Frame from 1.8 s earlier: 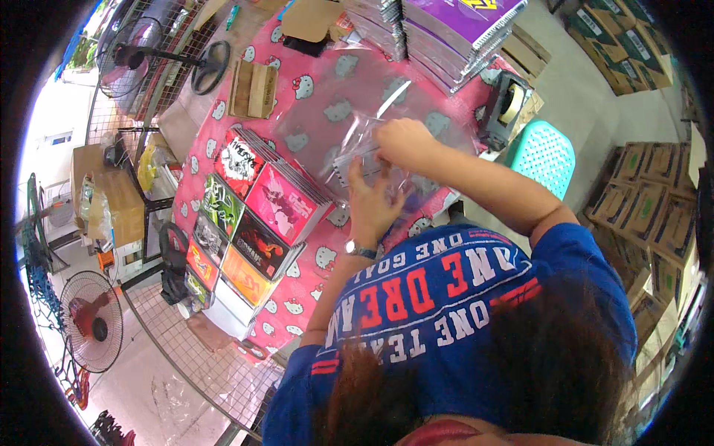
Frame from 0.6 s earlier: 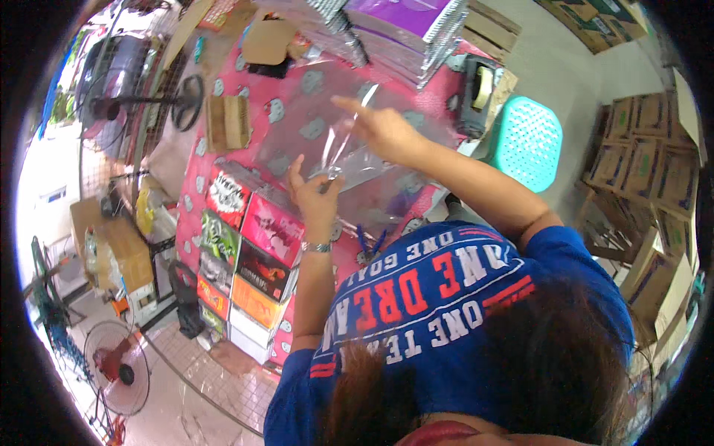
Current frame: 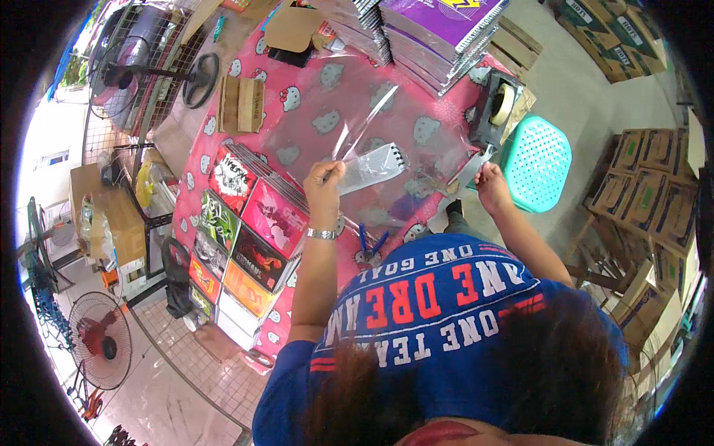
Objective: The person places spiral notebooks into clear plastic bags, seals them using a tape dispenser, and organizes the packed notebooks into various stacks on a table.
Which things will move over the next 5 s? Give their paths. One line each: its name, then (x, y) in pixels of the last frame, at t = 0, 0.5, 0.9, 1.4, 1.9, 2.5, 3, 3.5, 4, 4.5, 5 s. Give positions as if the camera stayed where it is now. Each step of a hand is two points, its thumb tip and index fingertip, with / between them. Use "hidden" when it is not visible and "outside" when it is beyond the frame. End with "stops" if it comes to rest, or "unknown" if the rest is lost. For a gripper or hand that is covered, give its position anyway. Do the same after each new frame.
notebook bundle in clear plastic bag: (369, 168) (373, 167) (377, 170) (460, 18) outside hidden hidden hidden hidden hidden hidden
strip of clear tape: (473, 167) (340, 148) hidden hidden hidden hidden hidden hidden hidden hidden hidden
blue badminton notebook: (201, 302) (201, 302) (201, 302) (201, 302) (201, 302) (201, 302) (204, 293) (195, 299) (232, 346) hidden hidden
orange-red volleyball notebook: (204, 279) (204, 279) (204, 279) (204, 279) (204, 279) (204, 279) (207, 274) (181, 277) (238, 332) (292, 336) (289, 336)
left hand: (342, 167)/(340, 164) (346, 164)/(343, 162) (346, 169)/(353, 157) (312, 189)/(314, 175) (299, 282)/(298, 273) (216, 317)/(217, 314) (218, 297)/(207, 299) (210, 315)/(205, 308) (239, 338)/(232, 338) (287, 337)/(275, 332) (294, 339)/(279, 339)
right hand: (481, 159)/(482, 164) (360, 160)/(365, 146) (402, 165)/(397, 143) (516, 5)/(529, 3) (497, 7)/(504, 4) (218, 261)/(212, 254) (221, 272)/(210, 250) (185, 263)/(181, 255) (236, 315)/(231, 308) (216, 251)/(210, 231) (208, 241)/(207, 225)

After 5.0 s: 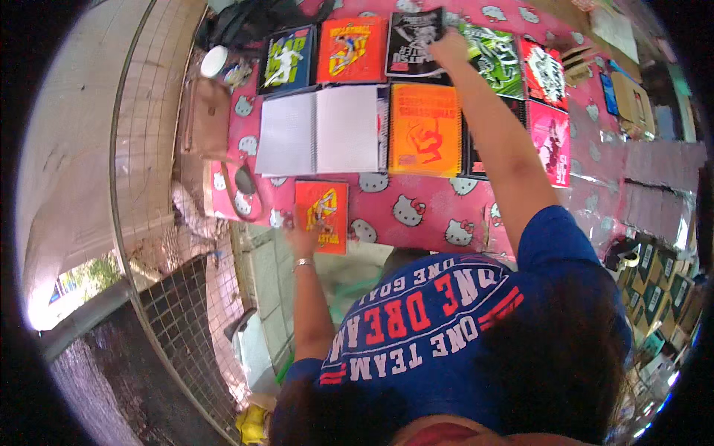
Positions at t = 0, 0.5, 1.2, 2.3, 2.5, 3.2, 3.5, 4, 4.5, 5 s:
black jiujitsu notebook: (416, 42) (329, 205) hidden hidden hidden hidden hidden hidden hidden hidden
green soccer notebook: (493, 60) (489, 58) (307, 236) (312, 209) hidden hidden hidden hidden hidden hidden
red and white baseball notebook: (544, 74) (544, 74) (544, 74) (385, 193) (325, 218) hidden hidden hidden hidden hidden
pink tennis notebook: (549, 144) (549, 144) (549, 144) (549, 144) (548, 145) (317, 232) (325, 221) (312, 218) hidden hidden
black basketball notebook: (491, 132) (491, 132) (491, 132) (491, 132) (491, 132) (491, 132) (494, 138) (375, 235) (316, 224) hidden
orange gymnastics notebook: (425, 129) (425, 129) (425, 129) (425, 129) (425, 129) (425, 129) (425, 129) (425, 129) (344, 187) (320, 217)
left hand: (320, 224)/(295, 206) (307, 208)/(301, 197) (280, 228)/(279, 218) (365, 196)/(354, 179) (310, 214)/(295, 202) (299, 222)/(284, 207) (331, 203)/(315, 192) (346, 225)/(354, 192) (307, 225)/(285, 209) (318, 208)/(289, 188)
right hand: (422, 43)/(441, 35) (496, 43)/(510, 41) (338, 214)/(331, 178) (565, 118)/(578, 110) (563, 137)/(577, 131) (340, 222)/(333, 205) (481, 175)/(475, 149) (424, 186)/(409, 160) (372, 238)/(351, 218) (374, 182)/(358, 168)

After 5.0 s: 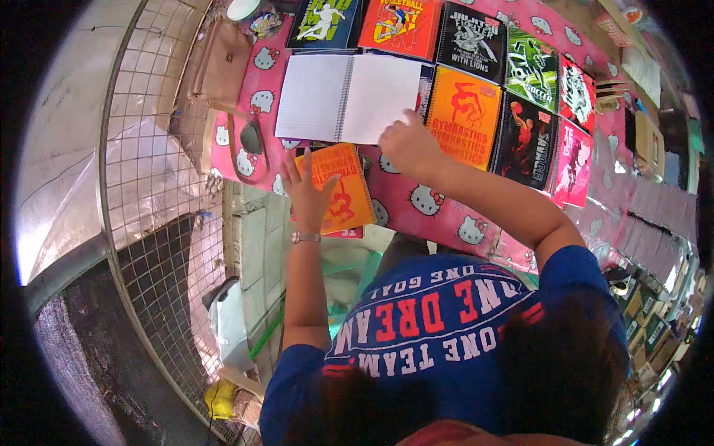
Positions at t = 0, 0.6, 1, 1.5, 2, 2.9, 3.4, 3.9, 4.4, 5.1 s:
orange gymnastics notebook: (334, 187) (333, 196) (349, 175) hidden hidden hidden hidden hidden hidden hidden
white and navy martial arts notebook: (379, 100) (348, 146) (324, 205) (304, 172) hidden hidden hidden hidden hidden hidden
purple track and field notebook: hidden (308, 100) (313, 93) (344, 189) (328, 188) (328, 188) (328, 188) hidden hidden hidden
blue badminton notebook: (326, 20) (326, 20) (326, 20) (326, 20) (326, 20) (327, 23) (266, 20) (293, 177) hidden hidden
orange-red volleyball notebook: (400, 26) (400, 26) (400, 26) (400, 26) (400, 26) outside (313, 27) (329, 193) (365, 193) (365, 193)
green soccer notebook: (531, 69) (531, 69) (531, 69) (531, 69) (531, 69) (531, 69) (531, 69) (535, 64) (477, 38) (484, 38)
left hand: (331, 177)/(305, 149) (276, 186)/(280, 179) (309, 207)/(301, 191) (314, 192)/(292, 174) (306, 211)/(276, 215) (298, 40)/(284, 33) (278, 75)/(264, 56) (300, 213)/(288, 202) (407, 19)/(404, 24) (460, 19)/(448, 10)
right hand: (403, 161)/(386, 143) (392, 168)/(369, 155) (327, 138)/(308, 125) (360, 212)/(371, 179) (337, 105)/(348, 94) outside (443, 16)/(443, 6) (503, 59)/(513, 59) (504, 55)/(492, 41) (562, 96)/(569, 96)

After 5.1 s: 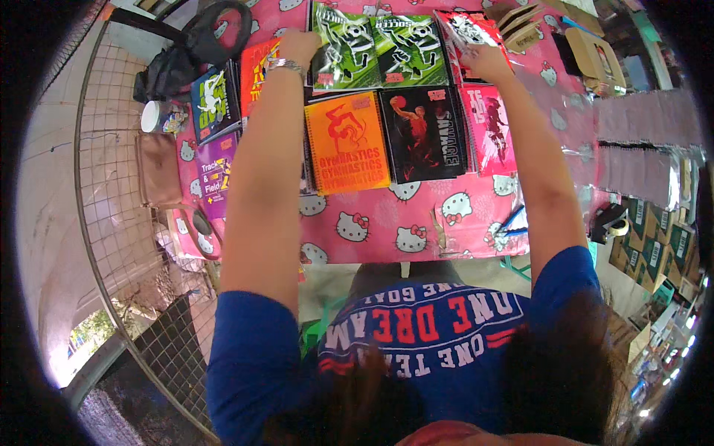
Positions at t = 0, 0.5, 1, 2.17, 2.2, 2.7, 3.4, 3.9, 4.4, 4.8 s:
green soccer notebook: (344, 48) (235, 238) (265, 241) hidden hidden hidden hidden hidden hidden hidden
red and white baseball notebook: (472, 42) (498, 130) (514, 127) (264, 246) (262, 247) (257, 252) hidden hidden hidden hidden
black basketball notebook: (423, 133) (423, 133) (423, 133) (414, 128) (410, 119) (370, 144) (262, 259) (274, 248) (274, 248) hidden
orange gymnastics notebook: (347, 142) (347, 142) (347, 142) (347, 142) (347, 142) (315, 126) (217, 255) (216, 276) (216, 276) hidden
white and navy martial arts notebook: (277, 150) (277, 150) (277, 150) (277, 150) (277, 150) (277, 150) (277, 150) (277, 150) (293, 188) hidden
purple track and field notebook: (218, 173) (218, 173) (218, 173) (218, 173) (218, 173) (218, 173) (219, 193) (196, 172) (277, 151) (253, 252)
left hand: (317, 42)/(306, 37) (208, 248)/(200, 229) (246, 249)/(234, 237) (247, 244)/(229, 240) (245, 243)/(227, 239) (345, 135)/(321, 137) (248, 258)/(235, 244) (250, 189)/(242, 178) (262, 142)/(253, 146) (234, 256)/(225, 247)
right hand: (463, 59)/(473, 54) (537, 111)/(522, 99) (507, 168)/(493, 153) (424, 175)/(405, 143) (426, 170)/(410, 134) (386, 145)/(378, 124) (207, 170)/(193, 172) (200, 150)/(193, 145) (302, 141)/(316, 101) (265, 257)/(268, 224)

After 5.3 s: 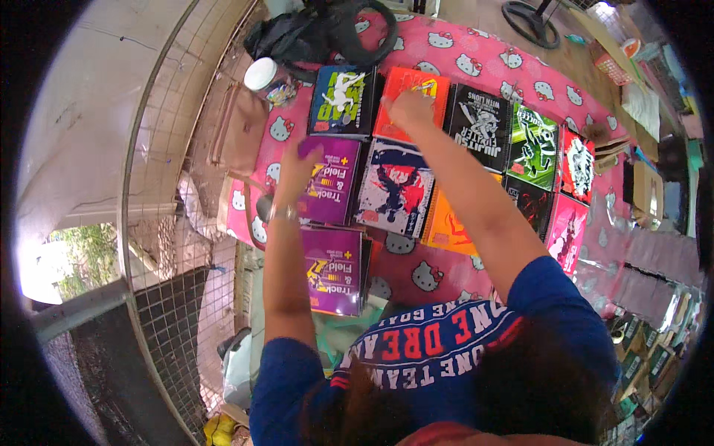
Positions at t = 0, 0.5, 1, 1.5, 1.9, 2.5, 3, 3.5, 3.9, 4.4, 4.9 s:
blue badminton notebook: (341, 100) (346, 95) (358, 83) (309, 262) hidden hidden hidden hidden hidden hidden hidden
orange-red volleyball notebook: (413, 105) (407, 106) (482, 28) (351, 240) (324, 278) (343, 273) (343, 273) (343, 273) (343, 273) hidden hidden
black jiujitsu notebook: (480, 126) (480, 126) (480, 126) (480, 126) (480, 126) (480, 126) (466, 130) (471, 131) (457, 87) (320, 271) hidden
green soccer notebook: (533, 146) (533, 146) (533, 146) (533, 146) (533, 146) (523, 144) (592, 181) (566, 169) (605, 155) (472, 201) (324, 269)
left hand: (319, 155)/(301, 137) (380, 104)/(350, 85) (366, 95)/(361, 87) (305, 281)/(300, 262) (314, 271)/(288, 259) (436, 168)/(452, 148) (470, 143)/(497, 142) (468, 144)/(497, 140) (444, 111)/(454, 97) (300, 263)/(286, 246) (315, 261)/(286, 238)
right hand: (387, 101)/(407, 94) (414, 110)/(438, 88) (495, 12)/outside (373, 209)/(378, 180) (360, 254)/(360, 215) (531, 157)/(554, 151) (605, 169)/(600, 159) (572, 176)/(584, 182) (612, 168)/(621, 165) (500, 204)/(514, 178) (393, 255)/(396, 248)

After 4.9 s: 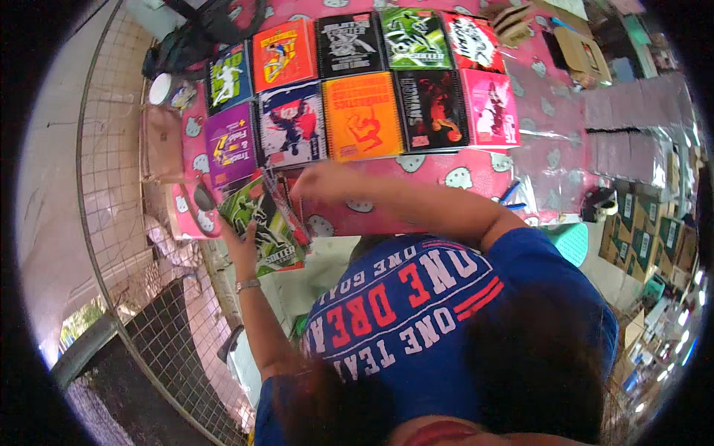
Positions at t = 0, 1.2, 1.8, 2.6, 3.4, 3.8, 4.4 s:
pink tennis notebook: (491, 107) (253, 202) (256, 176) hidden hidden hidden hidden
black basketball notebook: (432, 108) (445, 101) (256, 232) (223, 237) hidden hidden hidden
orange gymnastics notebook: (361, 116) (361, 116) (361, 116) (227, 200) (252, 222) (236, 227) (236, 227)
white and navy martial arts notebook: (291, 124) (291, 124) (291, 124) (291, 124) (303, 120) (262, 102) (271, 227)
left hand: (251, 221)/(220, 209) (280, 237)/(289, 223) (217, 239)/(213, 222) (164, 169)/(175, 153) (263, 223)/(238, 198) (191, 223)/(191, 212) (253, 230)/(225, 205)
right hand: (310, 181)/(315, 176) (460, 86)/(468, 73) (249, 253)/(233, 248) (293, 184)/(258, 169) (319, 102)/(329, 68) (246, 156)/(230, 149) (248, 118)/(252, 89)

